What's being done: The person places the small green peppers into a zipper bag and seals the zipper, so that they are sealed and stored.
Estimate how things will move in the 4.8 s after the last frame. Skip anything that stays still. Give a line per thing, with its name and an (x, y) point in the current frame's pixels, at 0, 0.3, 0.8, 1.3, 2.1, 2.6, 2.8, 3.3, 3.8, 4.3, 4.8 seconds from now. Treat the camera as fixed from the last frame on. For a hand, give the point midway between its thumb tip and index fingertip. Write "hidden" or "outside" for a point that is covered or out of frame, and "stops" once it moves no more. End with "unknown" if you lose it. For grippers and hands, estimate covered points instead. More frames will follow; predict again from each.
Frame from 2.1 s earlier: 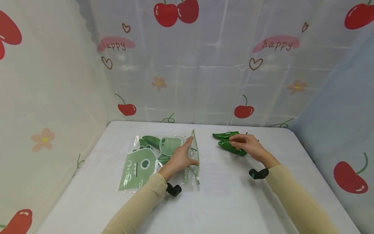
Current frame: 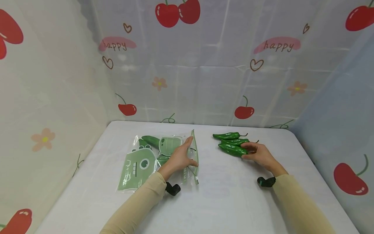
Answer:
green pepper: (233, 150) (233, 151) (232, 151) (233, 150) (227, 146) (220, 145) (214, 146) (206, 145) (203, 146) (200, 146) (198, 147)
right hand: (242, 152) (243, 153) (243, 154) (244, 152) (239, 148) (231, 146) (226, 146) (219, 146) (214, 146) (211, 146) (208, 146)

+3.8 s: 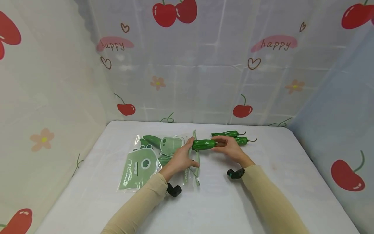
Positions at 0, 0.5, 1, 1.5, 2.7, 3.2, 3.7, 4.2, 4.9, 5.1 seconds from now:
green pepper: (202, 145) (199, 145) (197, 146) (195, 147) (194, 147) hidden hidden hidden hidden hidden
right hand: (213, 145) (210, 144) (207, 145) (203, 146) (201, 145) (200, 142) (201, 139) (198, 139) (202, 139) (206, 140)

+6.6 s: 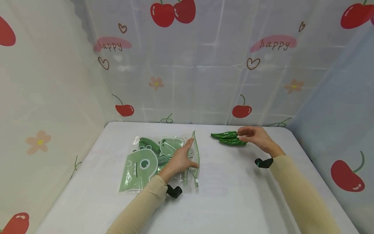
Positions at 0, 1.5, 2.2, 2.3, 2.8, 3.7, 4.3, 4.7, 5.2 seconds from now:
green pepper: (233, 142) (233, 145) (228, 145) (226, 145) (217, 144) (205, 144) (201, 147) (198, 147) (196, 147)
right hand: (240, 135) (242, 146) (237, 144) (235, 145) (227, 143) (214, 143) (209, 145) (204, 146) (202, 145)

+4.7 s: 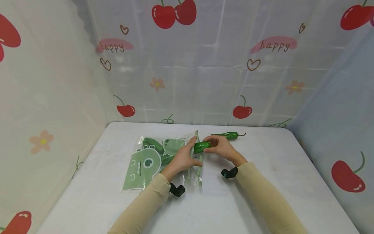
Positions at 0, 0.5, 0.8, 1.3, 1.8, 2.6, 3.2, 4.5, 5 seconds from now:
right hand: (205, 146) (203, 146) (203, 145) (201, 145) (198, 146) (199, 138) (198, 137) (212, 142) (224, 138)

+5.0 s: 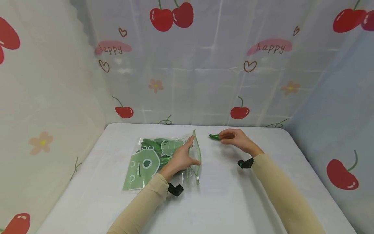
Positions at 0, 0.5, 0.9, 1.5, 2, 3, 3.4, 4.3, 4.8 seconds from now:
green pepper: (217, 136) (217, 136) (217, 136) (222, 139) (222, 139) (223, 141) (224, 141) (223, 145) (221, 145)
right hand: (222, 138) (225, 134) (226, 132) (227, 136) (227, 140) (227, 141) (227, 142) stops

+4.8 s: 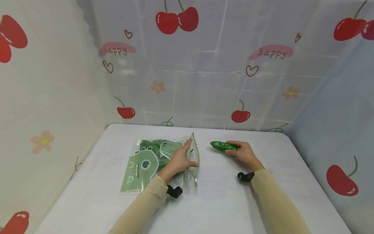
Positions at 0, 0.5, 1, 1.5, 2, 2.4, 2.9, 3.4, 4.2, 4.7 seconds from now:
green pepper: (224, 147) (221, 147) (216, 146) (210, 147) (205, 149) (202, 150) (200, 150) (197, 151) stops
right hand: (227, 147) (224, 147) (219, 146) (214, 146) (208, 148) (206, 148) (204, 148) (199, 150) (205, 147) (205, 144)

